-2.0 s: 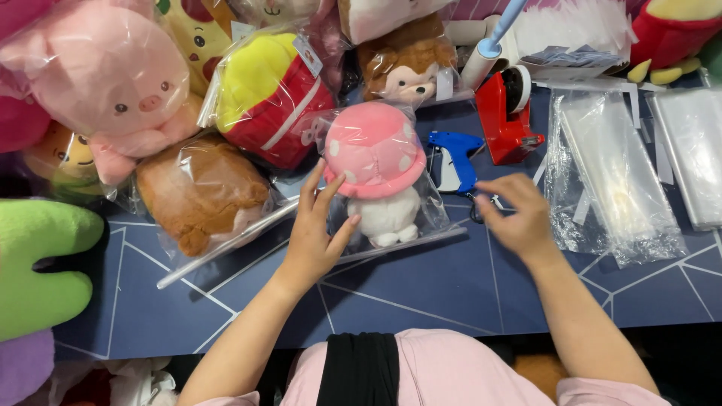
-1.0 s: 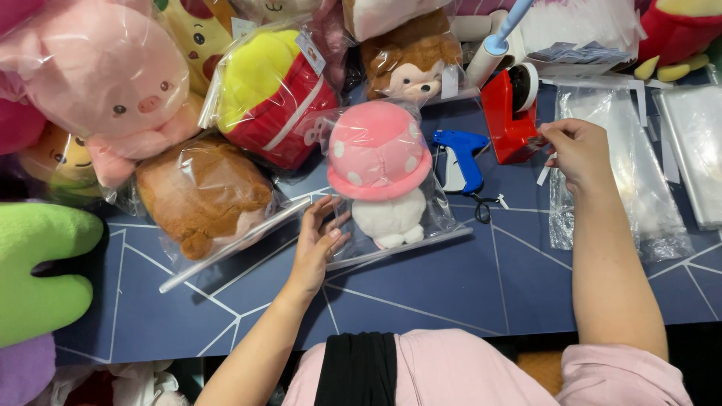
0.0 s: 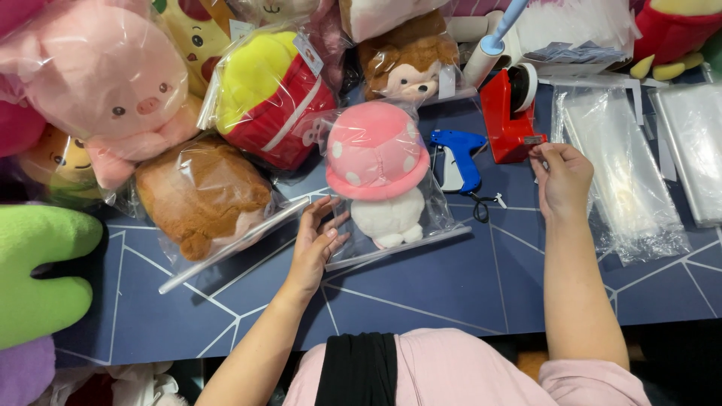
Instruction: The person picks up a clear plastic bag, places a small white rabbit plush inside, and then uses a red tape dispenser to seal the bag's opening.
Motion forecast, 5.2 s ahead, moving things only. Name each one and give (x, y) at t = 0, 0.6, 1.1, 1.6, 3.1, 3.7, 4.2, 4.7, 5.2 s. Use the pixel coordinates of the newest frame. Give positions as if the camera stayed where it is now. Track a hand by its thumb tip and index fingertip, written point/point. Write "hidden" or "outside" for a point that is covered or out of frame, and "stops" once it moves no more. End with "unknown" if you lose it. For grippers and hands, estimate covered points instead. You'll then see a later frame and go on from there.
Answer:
piece of clear tape: hidden hidden hidden (532, 149) (541, 161) (400, 254) stops
left hand: (335, 229)/(328, 199) (336, 229)/(330, 198) (337, 228)/(331, 199) (337, 228)/(332, 199) (351, 242)/(328, 199) (365, 263)/(339, 225) (362, 259)/(339, 225) stops
right hand: (541, 146)/(539, 150) (538, 152)/(536, 153) (543, 150)/(539, 153) (532, 149)/(535, 152) (542, 158)/(540, 161) (404, 255)/(402, 254) (404, 248)/(402, 248) (404, 251)/(406, 252) (405, 253)/(406, 254)

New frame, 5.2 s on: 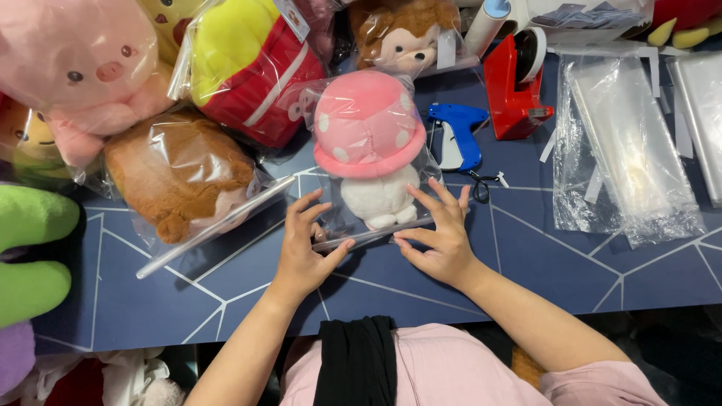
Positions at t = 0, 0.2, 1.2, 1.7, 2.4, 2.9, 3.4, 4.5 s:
bagged white rabbit plush with pink mushroom cap: (372, 153) (372, 153) (370, 152) (369, 150) (366, 150) (368, 149) (370, 156) (355, 129)
left hand: (349, 240)/(327, 206) (349, 240)/(328, 206) (349, 240)/(328, 207) (349, 239)/(328, 206) (345, 239)/(322, 204) (336, 252)/(320, 211) (321, 245)/(323, 232) (261, 139)/(262, 143)
right hand: (396, 236)/(397, 237) (396, 231)/(398, 232) (396, 223)/(401, 225) (393, 218)/(411, 215) (387, 214)/(413, 174) (438, 216)/(451, 176) (445, 231)/(442, 189) (484, 111)/(486, 111)

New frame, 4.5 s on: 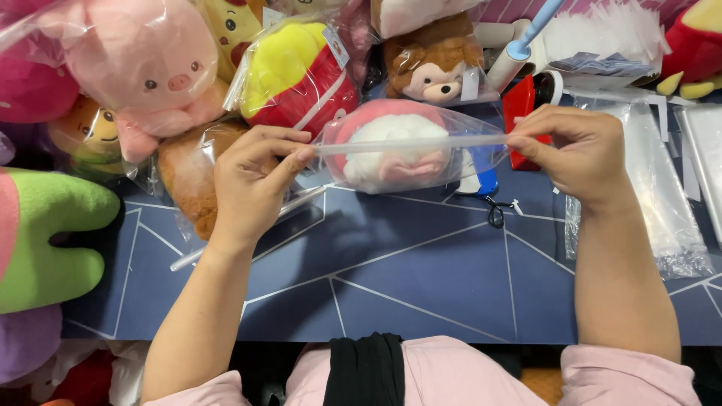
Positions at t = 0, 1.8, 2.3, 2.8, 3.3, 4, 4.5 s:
bagged white rabbit plush with pink mushroom cap: (395, 147) (381, 98) (408, 20) (378, 92) (361, 76) (366, 79) (367, 77)
bagged white cat burger plush: (420, 14) (420, 14) (420, 14) (420, 14) (420, 14) (420, 14) outside
left hand: (312, 149)/(311, 153) outside/(567, 377) (370, 248)/(373, 242) (303, 230)/(283, 203) (291, 220)/(271, 192) (412, 209)/(414, 171) (368, 153)/(386, 123)
right hand: (508, 140)/(510, 140) (403, 149)/(437, 99) (434, 68)/(459, 25) (396, 142)/(424, 101) (376, 126)/(410, 82) (444, 85)/(471, 52) outside

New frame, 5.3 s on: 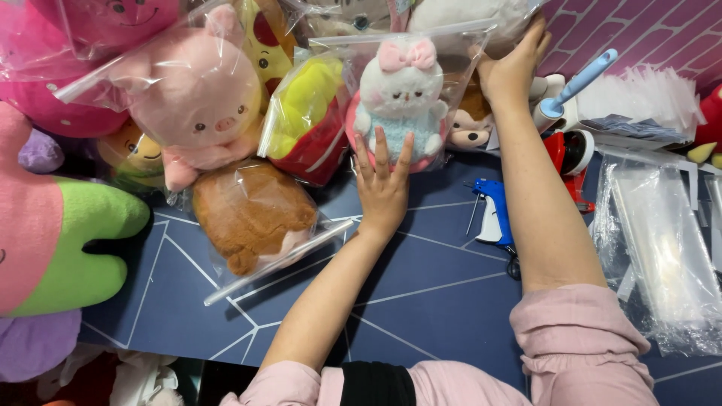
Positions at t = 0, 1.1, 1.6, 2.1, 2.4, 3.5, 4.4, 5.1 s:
bagged brown bear plush: (255, 214) (255, 214) (255, 214) (255, 214) (255, 214) (255, 214) (260, 216) (240, 197)
bagged white cat burger plush: (474, 20) (480, 7) stops
bagged pink strawberry plush: (118, 18) (118, 18) (139, 5) (132, 10) (138, 12) (105, 11) stops
left hand: (407, 158)/(411, 136) (216, 146)/(178, 111) outside outside (98, 20)/(32, 3) (111, 81)/(39, 39) (230, 146)/(199, 98) (195, 123)/(166, 77)
right hand: (471, 48)/(544, 15) (472, 64)/(484, 36) outside (179, 6)/outside (176, 4)/outside (240, 133)/(211, 102) (286, 287)/(257, 273) (257, 232)/(241, 232)

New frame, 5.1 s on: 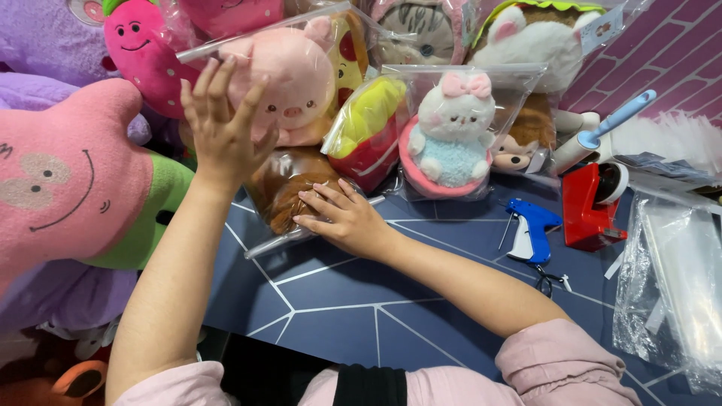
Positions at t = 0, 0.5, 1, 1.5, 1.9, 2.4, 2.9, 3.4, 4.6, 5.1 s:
bagged brown bear plush: (296, 189) (297, 192) (288, 191) (287, 193) (287, 197) (292, 192) (289, 189) (284, 199) (259, 213) (259, 213)
bagged pink pig plush: (282, 88) (287, 88) (290, 88) (288, 110) stops
bagged pink strawberry plush: (235, 16) (235, 16) (235, 16) (235, 16) (235, 16) (235, 16) (235, 16) (235, 16) (248, 37) (243, 43)
left hand: (276, 118)/(265, 76) (259, 51)/outside (260, 52)/outside (260, 162)/(200, 128) (263, 189)/(226, 158) (282, 178)/(239, 142) (281, 176)/(237, 137) (243, 181)/(222, 152) (202, 62)/(210, 44) (204, 85)/(198, 63)
right hand: (309, 221)/(297, 219) (322, 230)/(314, 228) (316, 222)/(306, 224) (320, 236)/(308, 228) (411, 206)/(411, 186) (433, 187)/(430, 167) (429, 178)/(428, 160) (421, 181)/(432, 162) (285, 27)/(283, 14) (281, 32)/(289, 13)

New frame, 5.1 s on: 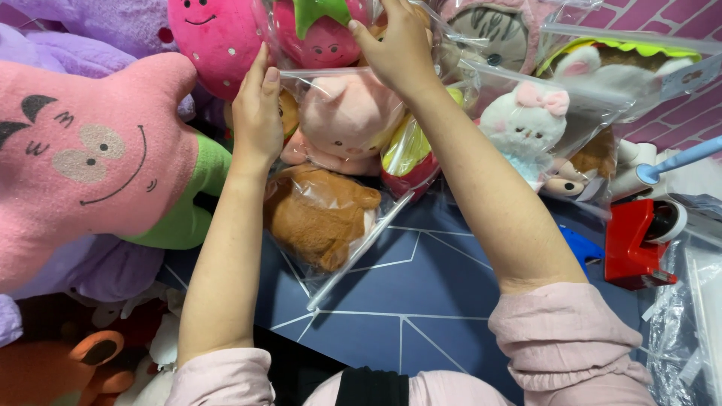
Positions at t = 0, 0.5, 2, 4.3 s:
bagged pink strawberry plush: (317, 30) (321, 42) (326, 43) (327, 34)
left hand: (271, 70)/(263, 46) (285, 237)/(254, 212) (301, 217)/(284, 187) unknown
right hand: (353, 23)/(364, 3) (366, 27)/outside (436, 45)/(433, 31) (374, 34)/outside

